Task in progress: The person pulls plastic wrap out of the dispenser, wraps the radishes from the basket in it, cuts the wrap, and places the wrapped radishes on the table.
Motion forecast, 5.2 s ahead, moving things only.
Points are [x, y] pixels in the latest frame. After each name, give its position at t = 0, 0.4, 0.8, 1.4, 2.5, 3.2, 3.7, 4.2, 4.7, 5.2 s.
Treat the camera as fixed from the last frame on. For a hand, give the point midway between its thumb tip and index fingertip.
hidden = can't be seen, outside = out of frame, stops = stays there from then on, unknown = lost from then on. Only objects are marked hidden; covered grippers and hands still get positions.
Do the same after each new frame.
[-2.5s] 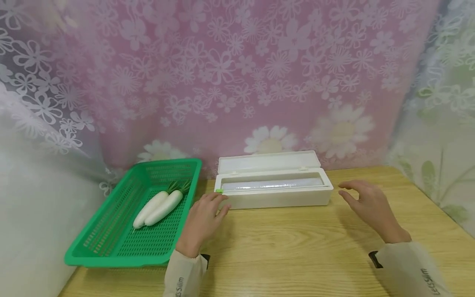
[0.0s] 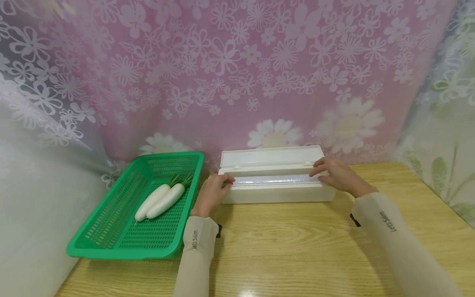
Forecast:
clear plastic wrap sheet: [273, 179] [274, 179] [275, 178] [275, 173] [276, 172] [275, 170] [274, 168] [273, 163] [271, 157] [272, 151]
left hand: [238, 182] [238, 181] [235, 180] [232, 171] [235, 166] [235, 163] [233, 155] [231, 147] [228, 137] [225, 124]
right hand: [318, 177] [319, 179] [320, 172] [323, 162] [323, 158] [323, 157] [322, 151] [322, 142] [324, 131] [327, 117]

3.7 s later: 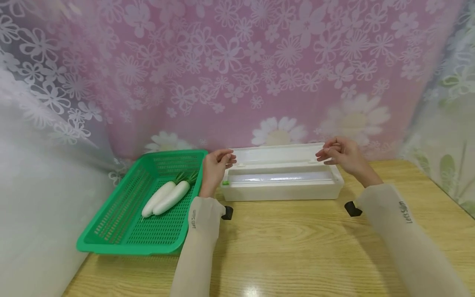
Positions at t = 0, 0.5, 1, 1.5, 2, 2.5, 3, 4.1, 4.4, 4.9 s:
clear plastic wrap sheet: [278, 166] [277, 161] [276, 155] [277, 149] [277, 139] [277, 134] [280, 156] [287, 232] stops
left hand: [237, 153] [235, 145] [232, 135] [229, 122] [225, 110] [220, 103] [216, 143] [236, 281] [239, 283] [241, 284]
right hand: [327, 149] [327, 140] [329, 129] [332, 115] [337, 99] [343, 91] [364, 124] [364, 273] [351, 278] [345, 275]

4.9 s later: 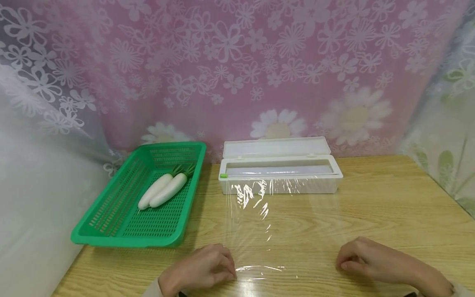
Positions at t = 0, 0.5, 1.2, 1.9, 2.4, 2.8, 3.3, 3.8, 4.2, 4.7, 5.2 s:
left hand: [240, 277] [240, 276] [236, 268] [207, 219] [192, 192] [182, 182] [181, 182] [174, 180] [170, 182] [172, 184] [175, 186]
right hand: [344, 268] [346, 266] [351, 255] [340, 253] [339, 255] stops

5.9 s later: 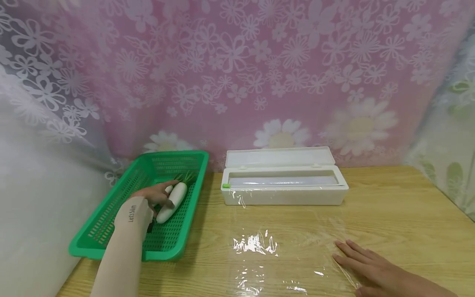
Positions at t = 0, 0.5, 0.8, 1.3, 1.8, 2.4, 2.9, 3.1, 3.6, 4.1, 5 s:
white radish with green top: [174, 202] [169, 205] [168, 204] [169, 197] [176, 192] [196, 189] [214, 196] [226, 203] [249, 216] [275, 240] [290, 260]
left hand: [182, 195] [177, 195] [175, 195] [174, 187] [179, 184] [199, 179] [220, 188] [231, 195] [255, 212] [282, 238] [298, 261]

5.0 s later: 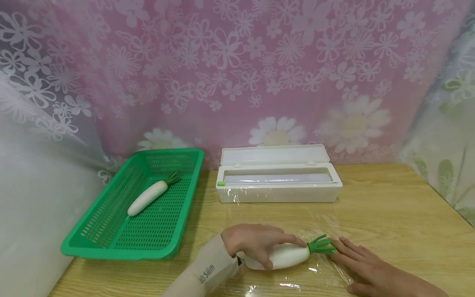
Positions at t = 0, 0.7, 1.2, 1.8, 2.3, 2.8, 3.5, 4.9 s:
white radish with green top: [284, 257] [285, 259] [287, 260] [283, 256] [281, 254] [281, 254] [281, 254] [279, 246]
left hand: [292, 257] [293, 259] [293, 259] [261, 261] [244, 287] [238, 285] [240, 270] [243, 246]
right hand: [340, 266] [339, 265] [347, 260] [350, 282] [353, 287] [351, 286] [352, 253] [331, 231]

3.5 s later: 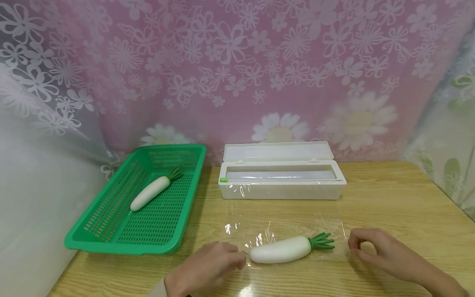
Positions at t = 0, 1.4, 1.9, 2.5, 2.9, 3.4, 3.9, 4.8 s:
white radish with green top: [283, 251] [281, 243] [281, 245] [282, 243] [281, 240] [280, 237] [280, 236] [280, 230]
clear plastic wrap sheet: [285, 225] [283, 220] [283, 219] [283, 218] [283, 216] [282, 214] [282, 212] [282, 209]
left hand: [242, 266] [245, 243] [255, 249] [259, 241] [258, 232] [258, 233] [257, 224] [263, 230]
right hand: [356, 251] [334, 230] [331, 245] [331, 241] [327, 235] [328, 235] [326, 234] [325, 231]

